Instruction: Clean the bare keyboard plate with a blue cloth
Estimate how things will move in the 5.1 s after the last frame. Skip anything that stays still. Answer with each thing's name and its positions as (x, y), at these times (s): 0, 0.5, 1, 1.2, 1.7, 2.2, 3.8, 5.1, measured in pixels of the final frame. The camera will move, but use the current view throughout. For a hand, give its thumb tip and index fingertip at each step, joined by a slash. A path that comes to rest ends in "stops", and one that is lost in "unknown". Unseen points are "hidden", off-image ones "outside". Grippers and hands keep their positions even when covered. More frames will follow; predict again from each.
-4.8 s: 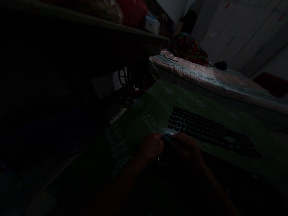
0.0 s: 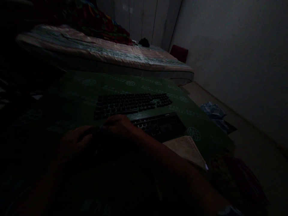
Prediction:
small blue cloth: (102, 128) (104, 127) (106, 127) (105, 127) (107, 128) (107, 127) (110, 128) (109, 133)

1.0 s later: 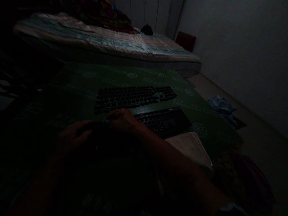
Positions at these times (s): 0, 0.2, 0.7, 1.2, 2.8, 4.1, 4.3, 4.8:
small blue cloth: (106, 121) (105, 121) (108, 122) (108, 121) (110, 122) (109, 127) (108, 128) (112, 125)
left hand: (90, 129)/(93, 123) (91, 129)/(93, 123) (91, 130)/(93, 124) (90, 129)/(92, 123) (90, 129)/(94, 124) (90, 137)/(97, 128) stops
right hand: (105, 122)/(103, 123) (106, 121)/(103, 123) (107, 122)/(105, 123) (108, 121)/(106, 122) (111, 121)/(109, 123) (109, 126)/(109, 127) (108, 126)/(109, 127) (113, 125)/(113, 125)

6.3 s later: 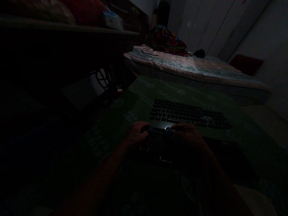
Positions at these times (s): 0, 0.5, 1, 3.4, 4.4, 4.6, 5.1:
small blue cloth: (170, 131) (171, 130) (172, 132) (172, 129) (177, 131) (177, 131) (176, 129)
left hand: (146, 132)/(150, 126) (146, 132)/(151, 127) (146, 132)/(151, 126) (177, 198)/(191, 173) (157, 131)/(156, 127) stops
right hand: (173, 131)/(171, 131) (173, 131)/(171, 131) (174, 131)/(172, 131) (174, 129)/(172, 129) (179, 130)/(177, 130) stops

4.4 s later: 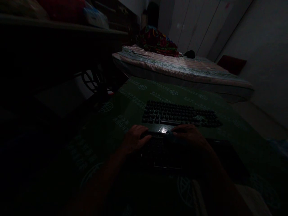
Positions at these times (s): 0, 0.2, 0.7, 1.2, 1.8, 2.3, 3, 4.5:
small blue cloth: (171, 134) (171, 134) (169, 132) (172, 135) (172, 136) (171, 135) (172, 135) (180, 135)
right hand: (172, 134)/(171, 134) (173, 134)/(171, 134) (172, 133)/(170, 132) (175, 135)/(173, 136) (174, 136)/(172, 136) (175, 135)/(172, 135) (175, 135)/(172, 135) (181, 135)/(178, 135)

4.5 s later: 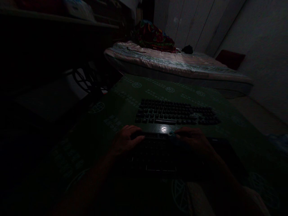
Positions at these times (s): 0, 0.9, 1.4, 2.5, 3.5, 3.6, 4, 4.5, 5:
right hand: (175, 136)/(173, 136) (174, 136)/(172, 136) (175, 136)/(173, 137) (175, 136)/(172, 136) (181, 136)/(178, 137) (180, 136)/(178, 136) (181, 135)/(178, 136) (181, 135)/(178, 136) (183, 136)/(180, 136)

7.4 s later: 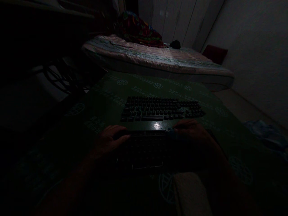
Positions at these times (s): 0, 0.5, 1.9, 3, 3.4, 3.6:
small blue cloth: (171, 133) (172, 131) (176, 130) (179, 131) stops
right hand: (175, 130)/(174, 131) (175, 130)/(174, 131) (178, 129)/(177, 129) (181, 129)/(180, 129) stops

